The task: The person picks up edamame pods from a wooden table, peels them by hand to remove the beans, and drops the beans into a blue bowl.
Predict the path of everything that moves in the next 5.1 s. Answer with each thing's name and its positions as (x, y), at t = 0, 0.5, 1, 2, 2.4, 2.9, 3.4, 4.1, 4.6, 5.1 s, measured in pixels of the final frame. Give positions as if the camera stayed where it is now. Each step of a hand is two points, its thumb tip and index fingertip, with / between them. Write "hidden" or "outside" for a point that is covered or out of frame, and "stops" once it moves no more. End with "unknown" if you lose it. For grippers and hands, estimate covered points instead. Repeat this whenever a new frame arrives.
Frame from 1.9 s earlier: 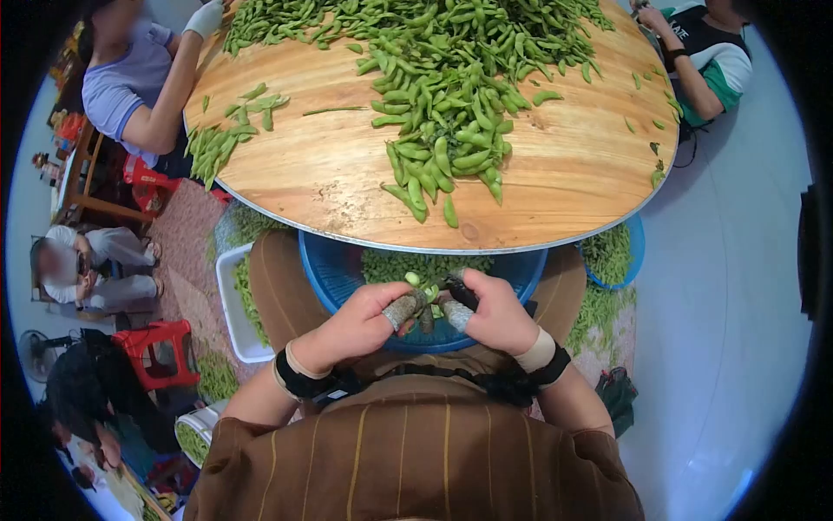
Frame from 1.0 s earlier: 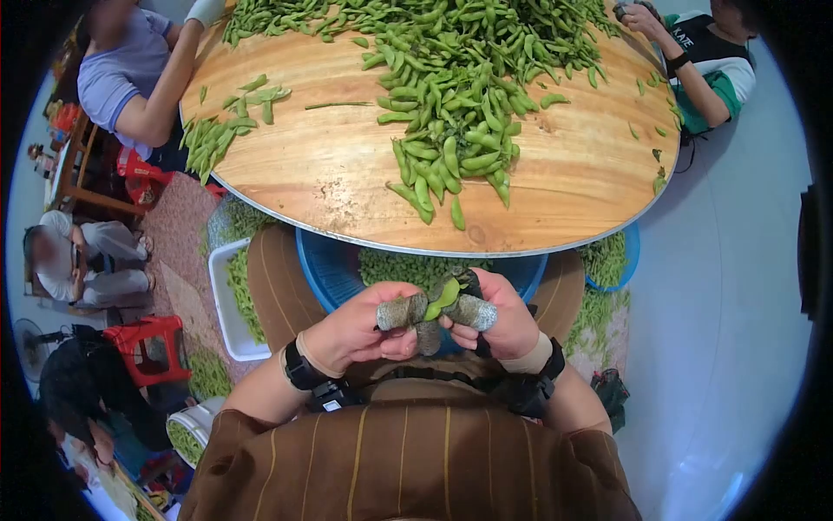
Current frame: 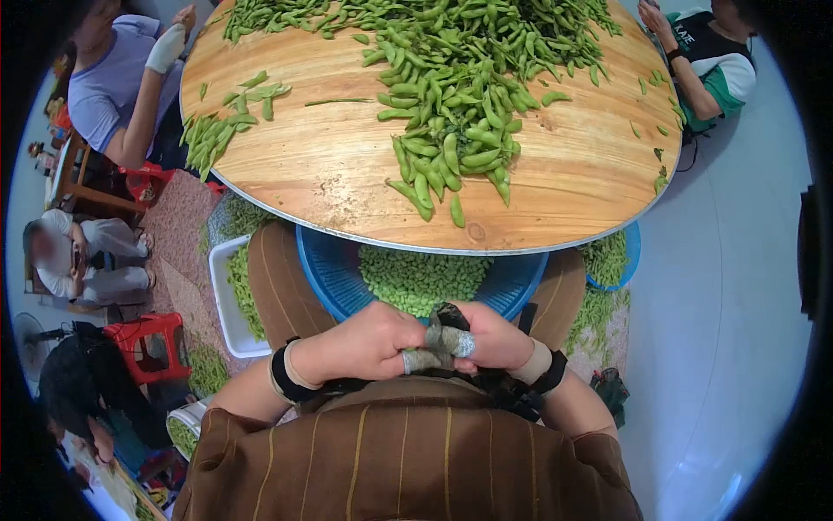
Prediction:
green edamame pod: (426, 288) (412, 282) (417, 295) (430, 290) (392, 328) (323, 269) hidden hidden hidden hidden
short green edamame pod: (457, 211) (457, 211) (457, 211) (457, 211) (457, 211) (457, 211) (457, 243) hidden hidden hidden
green edamame pod: (502, 189) (502, 189) (502, 189) (502, 189) (502, 189) (502, 189) (502, 189) (502, 189) (503, 201) (450, 216)
left hand: (431, 356)/(422, 349) (399, 312)/(407, 278) (407, 308)/(410, 272) (414, 304)/(414, 290) (414, 296)/(425, 301) (323, 281)/(318, 251) (368, 277)/(378, 255) (399, 287)/(410, 256) (231, 271)/(220, 238) (453, 250)/(471, 243)
right hand: (432, 337)/(434, 342) (436, 304)/(447, 287) (433, 303)/(431, 285) (450, 309)/(427, 290) (442, 315)/(436, 291) (455, 293)/(455, 269) (474, 266)/(474, 237) (465, 293)/(471, 281) (519, 221)/(529, 212) (480, 269)/(483, 243)

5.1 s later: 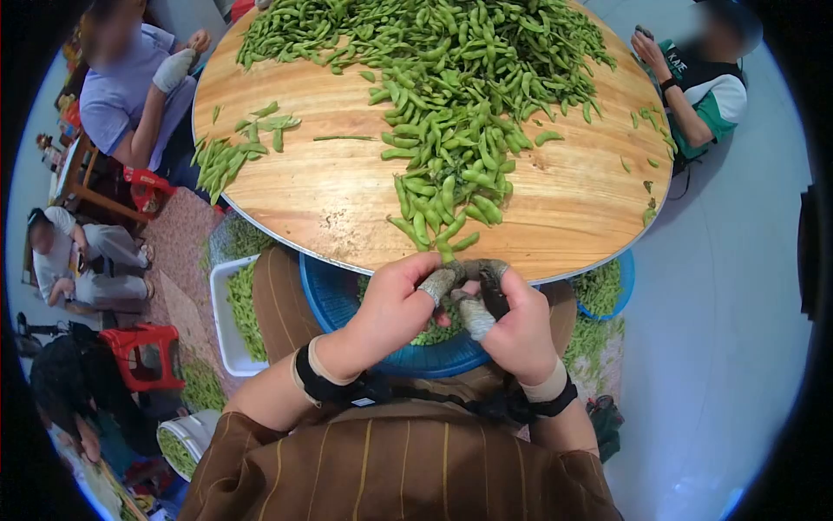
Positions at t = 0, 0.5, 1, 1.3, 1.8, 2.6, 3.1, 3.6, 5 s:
green edamame pod: (445, 251) (453, 272) (455, 279) (455, 295) (434, 326) (439, 318) (351, 295) hidden hidden
curved green edamame pod: (465, 242) (465, 242) (465, 242) (465, 242) (465, 242) (465, 242) (465, 242) (457, 270) (440, 304)
left hand: (447, 283)/(463, 277) (437, 302)/(452, 282) (425, 309)/(434, 278) (434, 301)/(444, 314) (432, 341)/(427, 330) (431, 330)/(438, 325) (350, 310)/(354, 281) (334, 300)/(344, 264) (421, 325)/(422, 307)
right hand: (471, 300)/(475, 277) (465, 314)/(459, 279) (468, 315)/(450, 279) (475, 318)/(451, 299) (459, 343)/(442, 334) (461, 340)/(446, 327) (480, 281)/(488, 255) (477, 280)/(479, 254) (457, 326)/(439, 314)

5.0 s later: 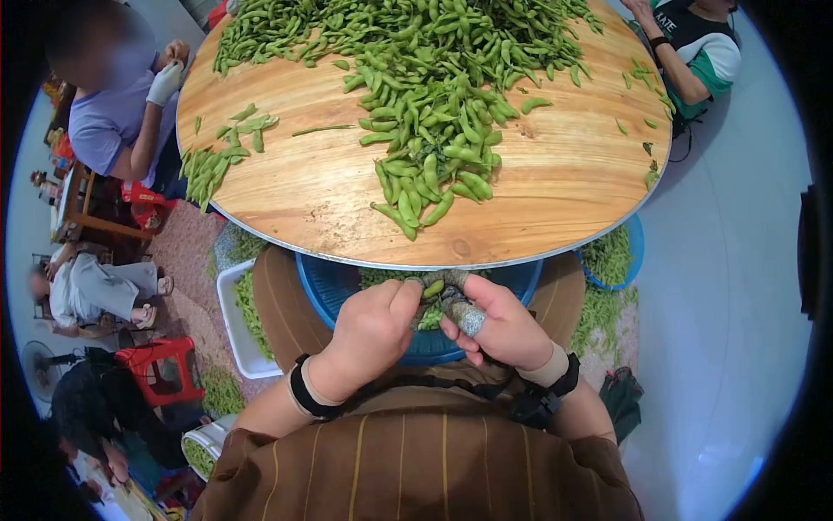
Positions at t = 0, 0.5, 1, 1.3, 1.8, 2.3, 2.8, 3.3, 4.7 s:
curved green edamame pod: (433, 289) (433, 305) (351, 295) hidden hidden hidden hidden hidden hidden
green edamame pod: (388, 212) (388, 212) (388, 212) (388, 212) (396, 228) (405, 244) (416, 264) (419, 271) (419, 310)
left hand: (416, 312)/(415, 294) (402, 327)/(422, 308) (323, 320)/(341, 294) (240, 326)/(232, 295) (365, 253)/(381, 216) (367, 264)/(379, 231) (389, 295)/(395, 269) (399, 295)/(401, 275) (397, 344)/(418, 314)
right hand: (451, 312)/(432, 299) (439, 321)/(453, 300) (429, 318)/(437, 291) (429, 249)/(426, 217) (437, 249)/(446, 231) (420, 274)/(422, 250) (448, 295)/(441, 253) (435, 304)/(413, 272) (435, 327)/(438, 306)

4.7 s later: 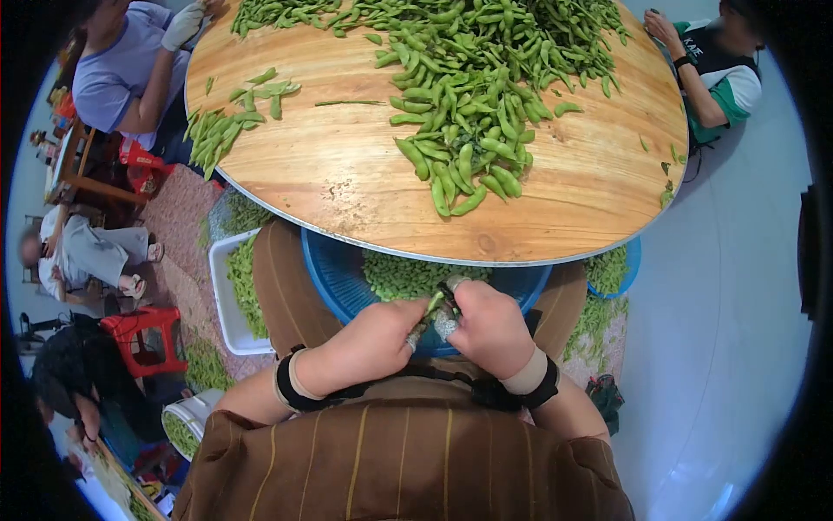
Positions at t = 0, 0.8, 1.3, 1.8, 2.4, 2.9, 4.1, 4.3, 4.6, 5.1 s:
green edamame pod: (433, 302) (429, 309) (400, 296) (367, 280) hidden hidden hidden hidden hidden hidden
green edamame pod: (439, 197) (439, 197) (439, 197) (439, 197) (444, 232) (434, 255) (436, 286) (429, 284) (427, 291) (431, 291)
left hand: (409, 336)/(432, 306) (405, 329)/(429, 305) (411, 333)/(414, 329) (349, 307)/(360, 313) (345, 266)/(358, 241) (416, 287)/(420, 265) (419, 307)/(427, 315) (423, 307)/(414, 287) (410, 288)/(422, 297) (396, 307)/(422, 286)
right hand: (449, 321)/(456, 300) (445, 316)/(451, 302) (437, 323)/(447, 310) (441, 306)/(450, 287) (470, 252)/(466, 232) (458, 270)/(449, 254) (461, 303)/(436, 285) (451, 302)/(433, 286) (459, 308)/(439, 295) (462, 314)/(465, 294)

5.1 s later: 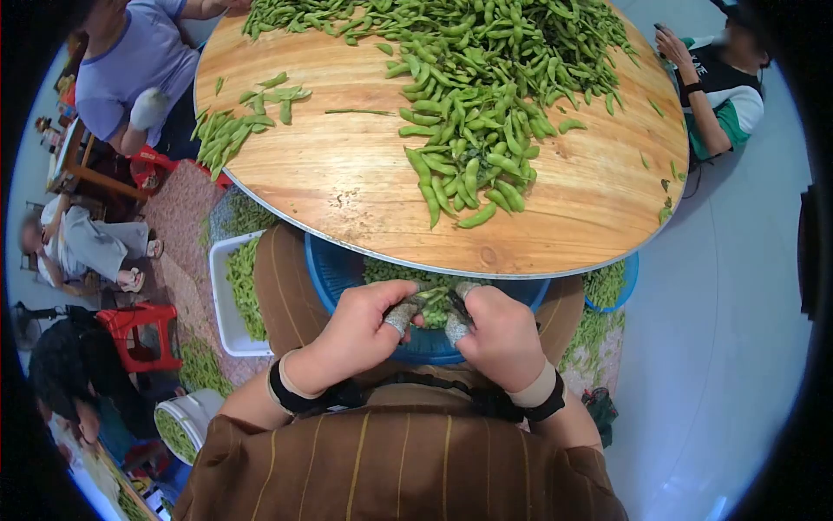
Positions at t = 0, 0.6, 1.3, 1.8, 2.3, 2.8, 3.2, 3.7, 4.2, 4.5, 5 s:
green edamame pod: (433, 301) (415, 319) hidden hidden hidden hidden hidden hidden hidden hidden hidden
long curved edamame pod: (478, 216) (478, 216) (478, 216) (473, 283) (453, 284) (449, 318) (441, 297) (444, 313) (398, 301) (370, 294) (327, 281)
left hand: (399, 315)/(425, 295) (375, 337)/(401, 315) (418, 291)/(433, 264) (429, 330)/(439, 302) (435, 317)/(442, 294) (414, 321)/(429, 319) (421, 317)/(421, 299) (427, 327)/(438, 320) (409, 331)/(420, 320) (420, 369)/(428, 368) (312, 307)/(317, 304)
right hand: (463, 324)/(467, 305) (456, 328)/(446, 304) (498, 285)/(499, 262) (475, 299)/(467, 289) (467, 328)/(454, 293) (478, 327)/(440, 306) (459, 315)/(439, 305) (458, 319)/(457, 303) (463, 334)/(470, 316) (444, 360)/(446, 353) (470, 269)/(479, 247)

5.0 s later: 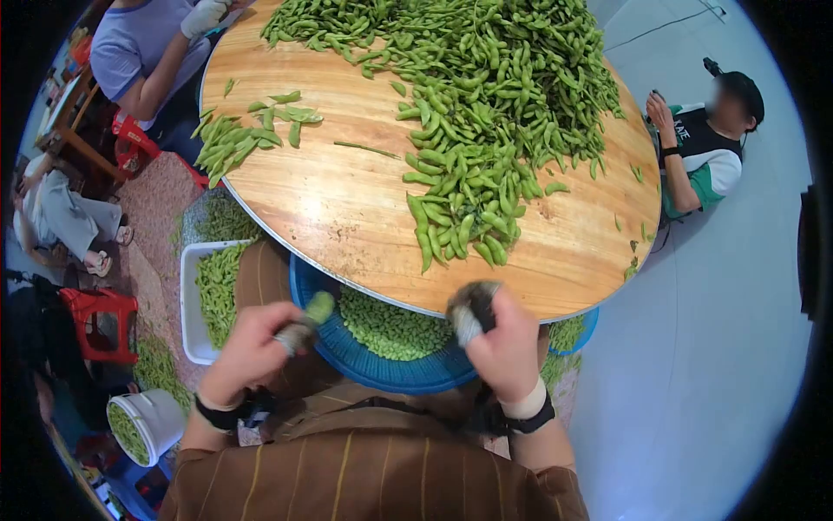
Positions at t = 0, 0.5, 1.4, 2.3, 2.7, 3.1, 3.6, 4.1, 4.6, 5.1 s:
small green edamame pod: hidden (459, 265) (437, 310) (427, 324) (422, 345) (414, 355) (291, 304) hidden hidden hidden
small green edamame pod: hidden hidden (457, 254) (457, 254) (457, 254) (457, 254) (457, 254) (443, 292) (434, 318) (434, 326)
left hand: (302, 333)/(306, 330) (370, 322)/(384, 309) (409, 339)/(430, 325) (413, 336)/(422, 348) (393, 361)/(419, 339) (386, 376)/(403, 364) (266, 330)/(282, 298) (373, 325)/(395, 290) (422, 340)/(440, 333) (419, 341)/(428, 329)
right hand: (458, 314)/(467, 296) (468, 296)/(476, 277) (451, 344)/(443, 322) (447, 349)/(432, 331) (426, 362)/(442, 347) (411, 368)/(428, 348) (441, 353)/(433, 329) (459, 318)/(461, 296) (453, 349)/(442, 317) (450, 349)/(432, 323)

